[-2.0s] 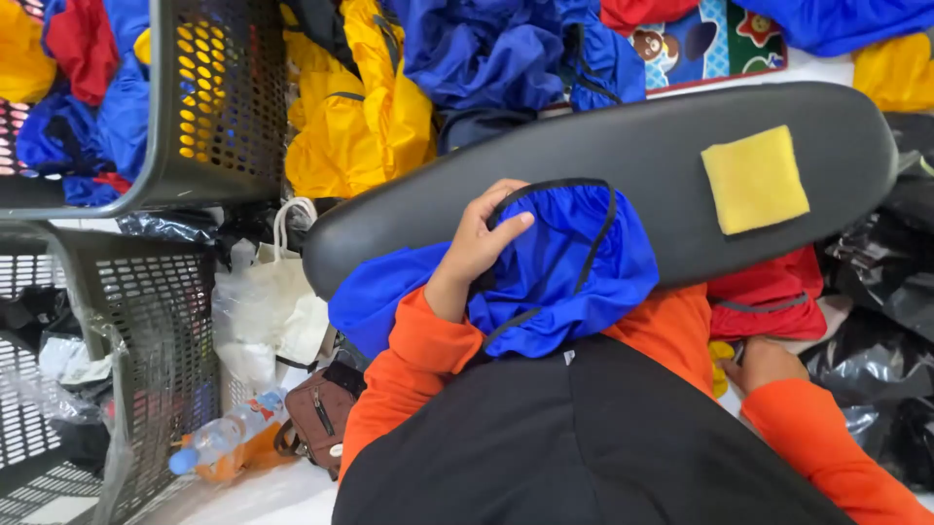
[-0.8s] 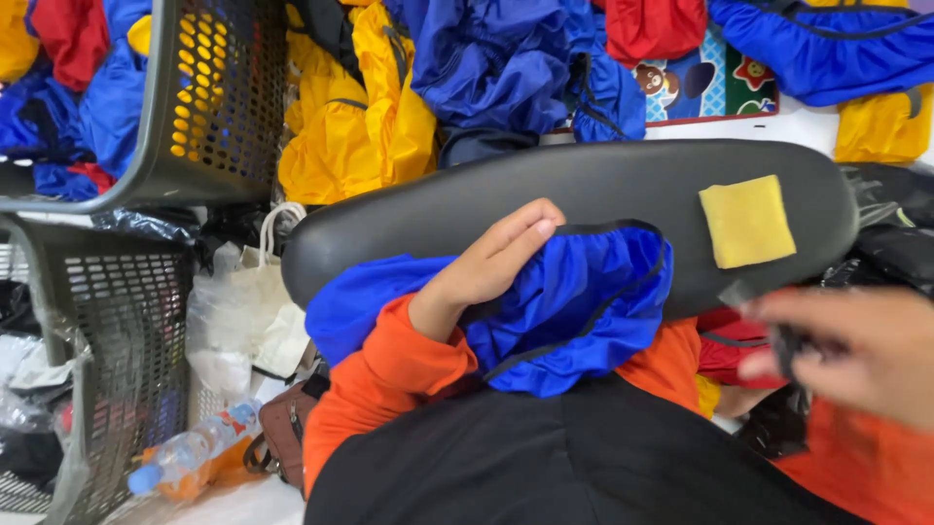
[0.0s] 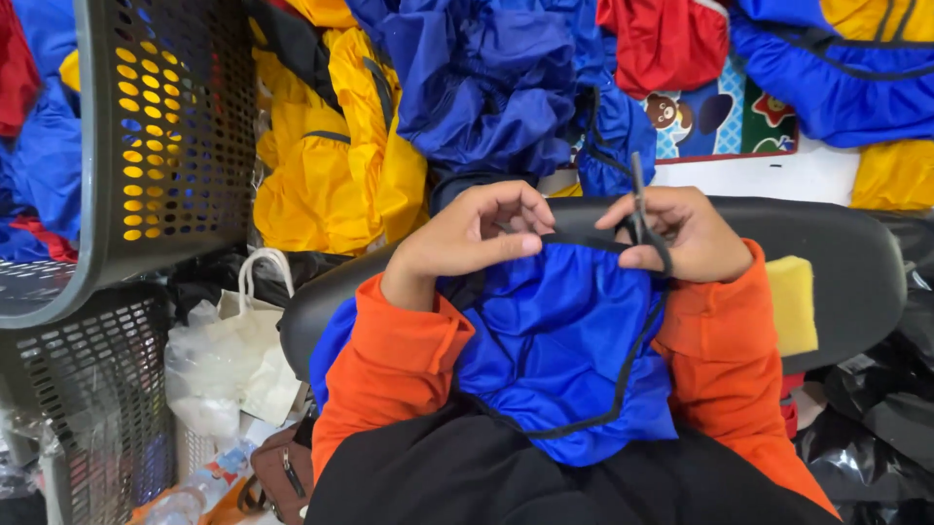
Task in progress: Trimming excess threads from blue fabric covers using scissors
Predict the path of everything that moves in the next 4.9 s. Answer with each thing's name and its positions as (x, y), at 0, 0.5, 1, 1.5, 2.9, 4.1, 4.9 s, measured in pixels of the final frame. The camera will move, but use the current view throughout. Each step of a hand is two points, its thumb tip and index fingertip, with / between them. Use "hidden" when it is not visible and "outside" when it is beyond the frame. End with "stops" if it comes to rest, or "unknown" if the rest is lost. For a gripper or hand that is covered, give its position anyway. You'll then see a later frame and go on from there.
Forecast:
blue fabric cover with black trim: (555, 343) (540, 340) (535, 321) (536, 313) (534, 328) (541, 339) (541, 339)
black-handled scissors: (641, 216) (669, 222) (675, 280) (644, 303) (655, 260) (612, 282) (612, 284)
left hand: (546, 244)/(552, 223) (555, 267)/(561, 263) (548, 236)/(533, 237) (559, 254)/(524, 267) (525, 252)/(560, 276) (542, 269)/(565, 281) (541, 264)/(563, 278)
right hand: (618, 263)/(605, 222) (641, 264)/(629, 231) (645, 318)/(637, 267) (627, 356)/(633, 294) (608, 316)/(633, 217) (593, 310)/(625, 258) (606, 281)/(622, 263)

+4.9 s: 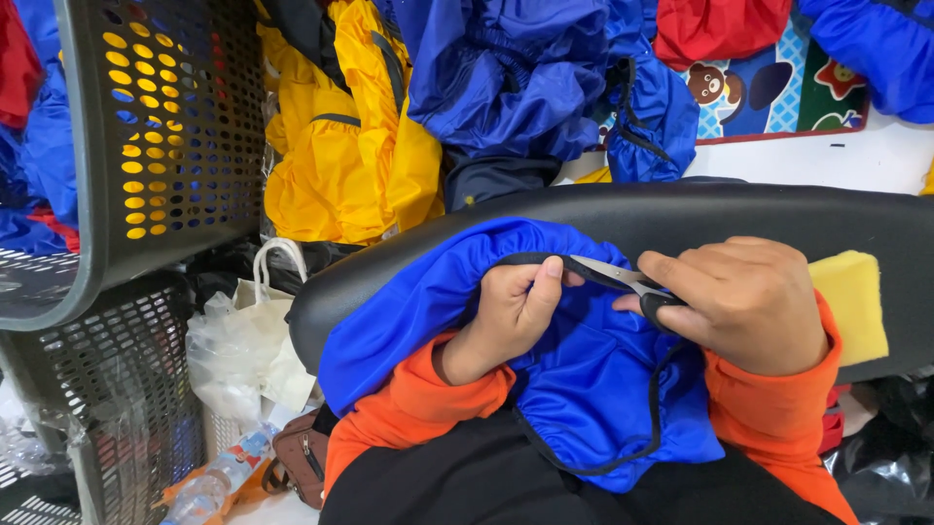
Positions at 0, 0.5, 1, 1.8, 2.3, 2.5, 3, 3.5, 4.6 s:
blue fabric cover with black trim: (555, 347) (555, 348) (555, 349) (518, 354) (489, 396) (489, 361) (512, 361) (532, 370) (585, 443)
black-handled scissors: (636, 287) (637, 289) (654, 268) (686, 355) (571, 426) (570, 368) (621, 411) (647, 427) (764, 450)
left hand: (556, 265)/(581, 279) (558, 267)/(582, 280) (553, 261)/(581, 276) outside unknown
right hand: (630, 284)/(650, 264) (603, 321)/(651, 260) (607, 310)/(655, 252) (694, 365)/(700, 338) (578, 407)/(554, 385) (581, 344)/(562, 327) (614, 372)/(619, 371) (631, 371)/(639, 374) (705, 497)/(716, 433)

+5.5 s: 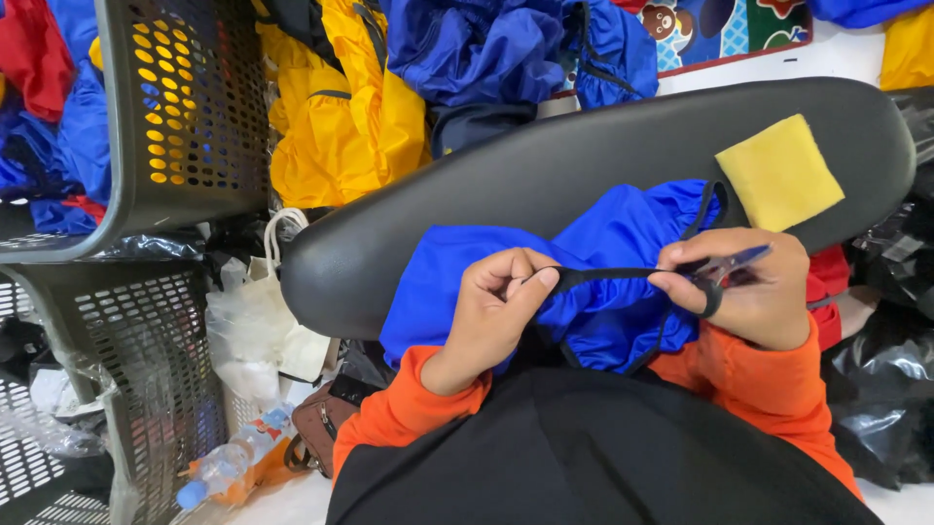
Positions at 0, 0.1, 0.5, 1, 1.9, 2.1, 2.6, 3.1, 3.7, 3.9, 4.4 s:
black-handled scissors: (718, 273) (705, 294) (738, 313) (648, 310) (638, 305) (639, 305) (631, 306) (630, 303) (626, 303) (624, 298) (706, 259)
left hand: (549, 273)/(511, 300) (556, 276)/(508, 300) (565, 292)/(546, 259) (567, 286)/(553, 266) (564, 294)/(540, 278) (563, 292)/(539, 278) (568, 285)/(554, 274) (563, 277)/(554, 266) stops
right hand: (654, 282)/(673, 257) (646, 291)/(662, 273) (686, 341)/(709, 260) (627, 313)/(666, 281) (655, 277)/(651, 284) (644, 290)/(647, 284) (602, 311)/(653, 283) (609, 298)/(656, 284) (610, 303)/(651, 283) (622, 290)/(648, 282) (639, 275)/(695, 225)

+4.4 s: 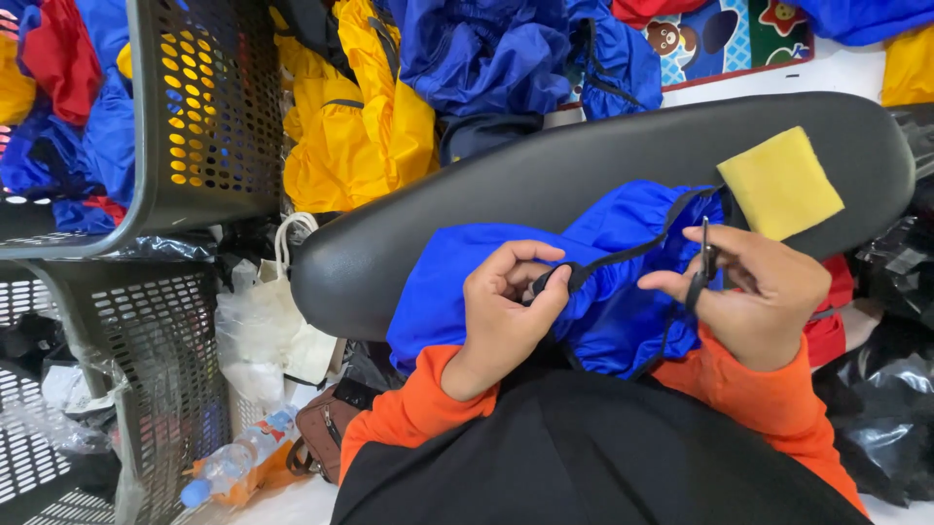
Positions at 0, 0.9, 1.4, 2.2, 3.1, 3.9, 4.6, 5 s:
black-handled scissors: (705, 262) (767, 229) (638, 308) (642, 293) (632, 299) (630, 296) (655, 294) (647, 303)
left hand: (564, 271)/(559, 261) (567, 271)/(566, 266) (567, 271)/(566, 266) (564, 269)/(566, 263) (566, 266)/(568, 260) (563, 262)/(564, 255) (568, 272)/(568, 265) (575, 283)/(575, 275)
right hand: (639, 278)/(694, 230) (691, 249)/(723, 157) (614, 331)/(647, 282) (650, 286)/(657, 263) (608, 312)/(656, 274) (620, 293)/(658, 271) (614, 325)/(668, 268) (615, 335)/(660, 275)

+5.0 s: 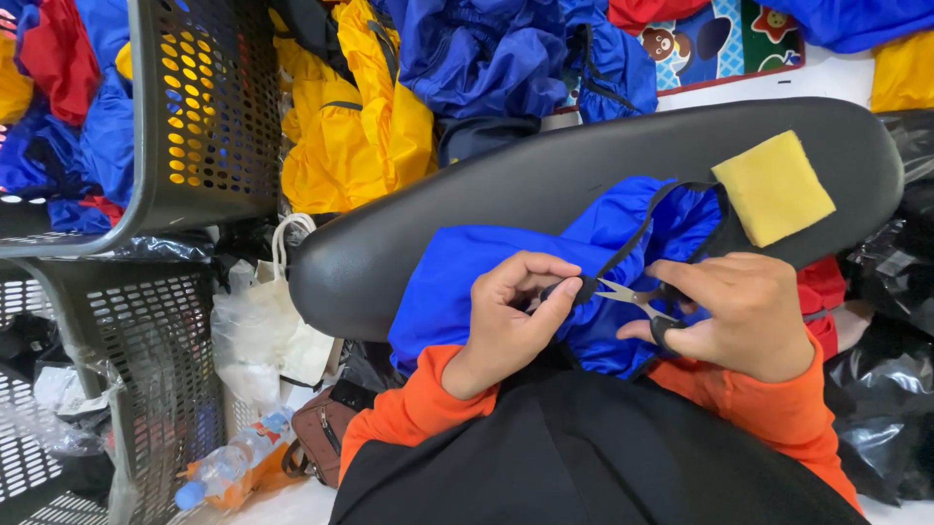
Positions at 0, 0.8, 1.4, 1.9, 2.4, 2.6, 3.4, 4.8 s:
black-handled scissors: (645, 303) (646, 304) (643, 293) (635, 288) (640, 303) (636, 302) (630, 299) (684, 269)
left hand: (575, 282)/(574, 274) (584, 289)/(582, 279) (574, 280)/(573, 273) (568, 273)/(567, 268) (569, 274)/(568, 269) (571, 275)/(571, 269) (570, 269)/(571, 265) (567, 262)/(581, 296)
right hand: (613, 335)/(657, 275) (618, 348)/(650, 283) (613, 310)/(654, 270) (604, 324)/(634, 271) (605, 338)/(645, 280) (603, 325)/(656, 275) (659, 283)/(662, 275) (611, 270)/(630, 213)

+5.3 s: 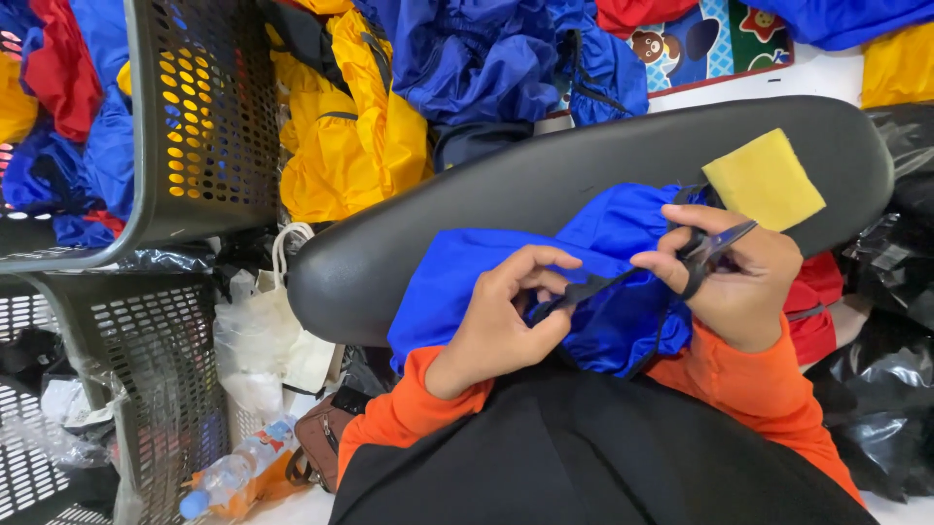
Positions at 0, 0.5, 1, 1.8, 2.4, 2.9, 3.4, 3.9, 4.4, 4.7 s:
black-handled scissors: (703, 254) (726, 256) (730, 259) (736, 259) (749, 265) (717, 345) (689, 359) (663, 349) (653, 345) (674, 347)
left hand: (565, 307)/(577, 266) (556, 271)/(588, 252) (582, 289)/(578, 311) (617, 460)/(636, 372) (570, 322)/(585, 268) (581, 307)/(563, 311) (581, 298)/(593, 313) (589, 309)/(596, 316) (589, 309)/(596, 316) (589, 301)/(589, 317)
right hand: (634, 258)/(667, 215) (658, 282)/(675, 240) (660, 272)/(683, 238) (664, 262)/(691, 239) (669, 271)/(701, 245) (665, 380)/(687, 292) (697, 425)/(648, 360) (706, 392)/(637, 385) (683, 383)/(634, 380) (716, 389)/(654, 379)

